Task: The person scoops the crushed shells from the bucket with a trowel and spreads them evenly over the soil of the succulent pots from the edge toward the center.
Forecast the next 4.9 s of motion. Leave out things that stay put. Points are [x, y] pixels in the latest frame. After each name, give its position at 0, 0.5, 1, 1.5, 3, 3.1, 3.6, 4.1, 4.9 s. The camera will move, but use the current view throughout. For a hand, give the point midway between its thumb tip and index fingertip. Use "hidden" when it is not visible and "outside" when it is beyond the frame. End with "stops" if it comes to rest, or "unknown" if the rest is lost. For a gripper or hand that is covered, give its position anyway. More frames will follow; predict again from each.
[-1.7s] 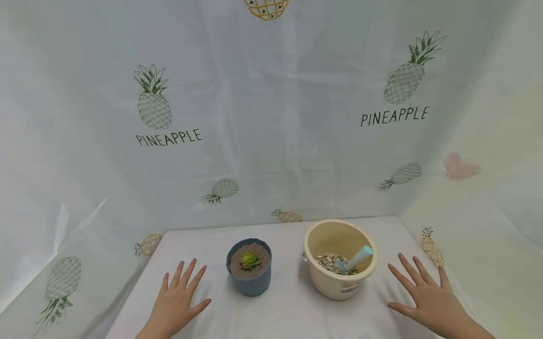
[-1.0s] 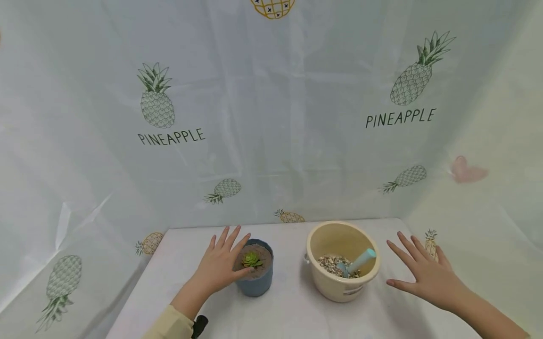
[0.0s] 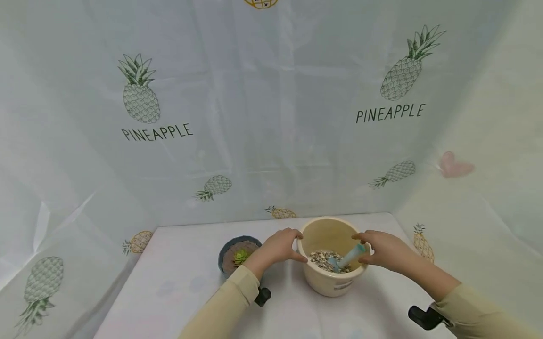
light blue trowel: [346, 259] [346, 258] [341, 255] [347, 243] [337, 254] [336, 255] [339, 254] [340, 255] [345, 246]
left hand: [308, 253] [305, 252] [303, 252] [303, 252] [306, 254] [305, 254] [306, 255] [304, 256] [282, 249]
right hand: [359, 255] [358, 256] [352, 251] [364, 241] [352, 251] [353, 251] [361, 251] [368, 254] [377, 242]

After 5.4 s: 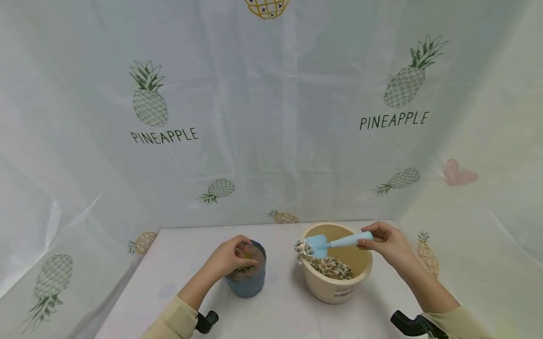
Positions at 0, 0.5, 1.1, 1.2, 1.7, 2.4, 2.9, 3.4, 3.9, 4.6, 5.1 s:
light blue trowel: [332, 244] [300, 247] [270, 252] [266, 254] [254, 253] [247, 251] stops
left hand: [255, 257] [235, 265] [225, 272] stops
right hand: [363, 238] [328, 241] [296, 246] [290, 246] [275, 244] [264, 240] [260, 241] [254, 235] stops

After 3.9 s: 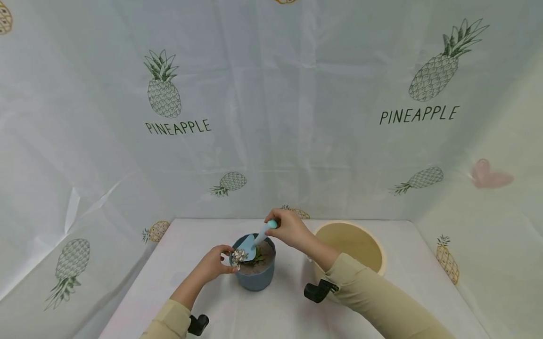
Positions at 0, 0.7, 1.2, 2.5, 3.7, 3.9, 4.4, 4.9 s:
light blue trowel: [255, 243] [255, 243] [256, 243] [261, 240] [310, 239] [327, 238] [370, 241] [370, 255]
left hand: [235, 264] [235, 265] [235, 264] [235, 264] [274, 261] [291, 263] [319, 269] [323, 262]
right hand: [265, 232] [263, 231] [266, 233] [271, 234] [327, 236] [349, 236] [398, 242] [388, 252]

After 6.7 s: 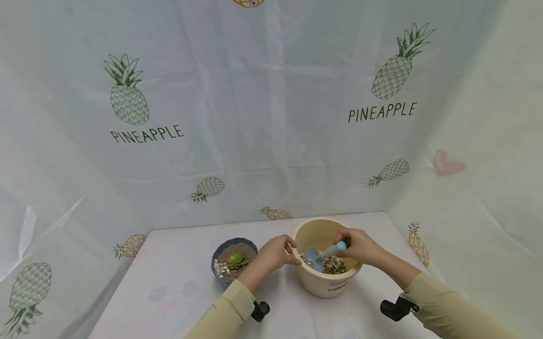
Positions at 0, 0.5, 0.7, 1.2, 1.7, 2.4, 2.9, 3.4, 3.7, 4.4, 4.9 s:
light blue trowel: [324, 255] [330, 260] [333, 260] [340, 258] [341, 256] [340, 247] [330, 235] [301, 236] [282, 244] [261, 252] [260, 253]
left hand: [301, 259] [301, 259] [301, 259] [301, 259] [301, 259] [291, 256] [262, 253] [233, 257] [221, 260] [213, 267] [215, 263]
right hand: [338, 254] [347, 256] [352, 255] [362, 250] [369, 247] [372, 239] [361, 226] [330, 228] [310, 235] [288, 246] [286, 246]

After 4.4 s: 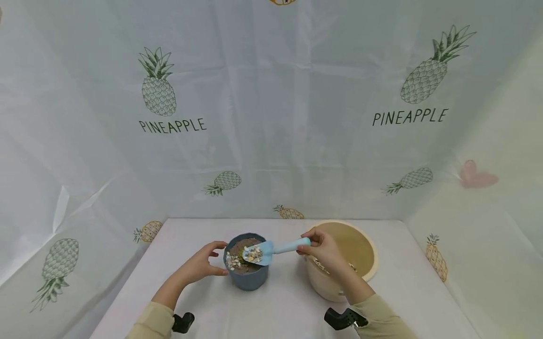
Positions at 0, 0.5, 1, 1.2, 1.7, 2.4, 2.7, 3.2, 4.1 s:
blue pot with succulent: [247, 262] [247, 262] [247, 262] [248, 260] [251, 261] [254, 262] [258, 264] stops
left hand: [227, 260] [228, 256] [232, 254] [232, 254] [232, 257] [237, 264] [239, 268] [241, 273] [247, 270]

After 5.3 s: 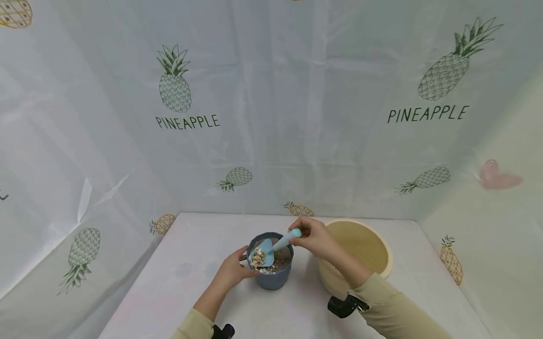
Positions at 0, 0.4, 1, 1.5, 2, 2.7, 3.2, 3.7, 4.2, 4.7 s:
light blue trowel: [274, 248] [273, 247] [272, 245] [272, 242] [276, 242] [305, 238] [340, 225] [367, 238] [364, 253] [358, 255]
left hand: [254, 263] [254, 263] [254, 264] [254, 264] [254, 264] [267, 253] [314, 265] [329, 258] [328, 263] [328, 263]
right hand: [291, 240] [289, 243] [287, 238] [286, 235] [292, 236] [327, 236] [366, 223] [393, 234] [383, 251] [372, 255]

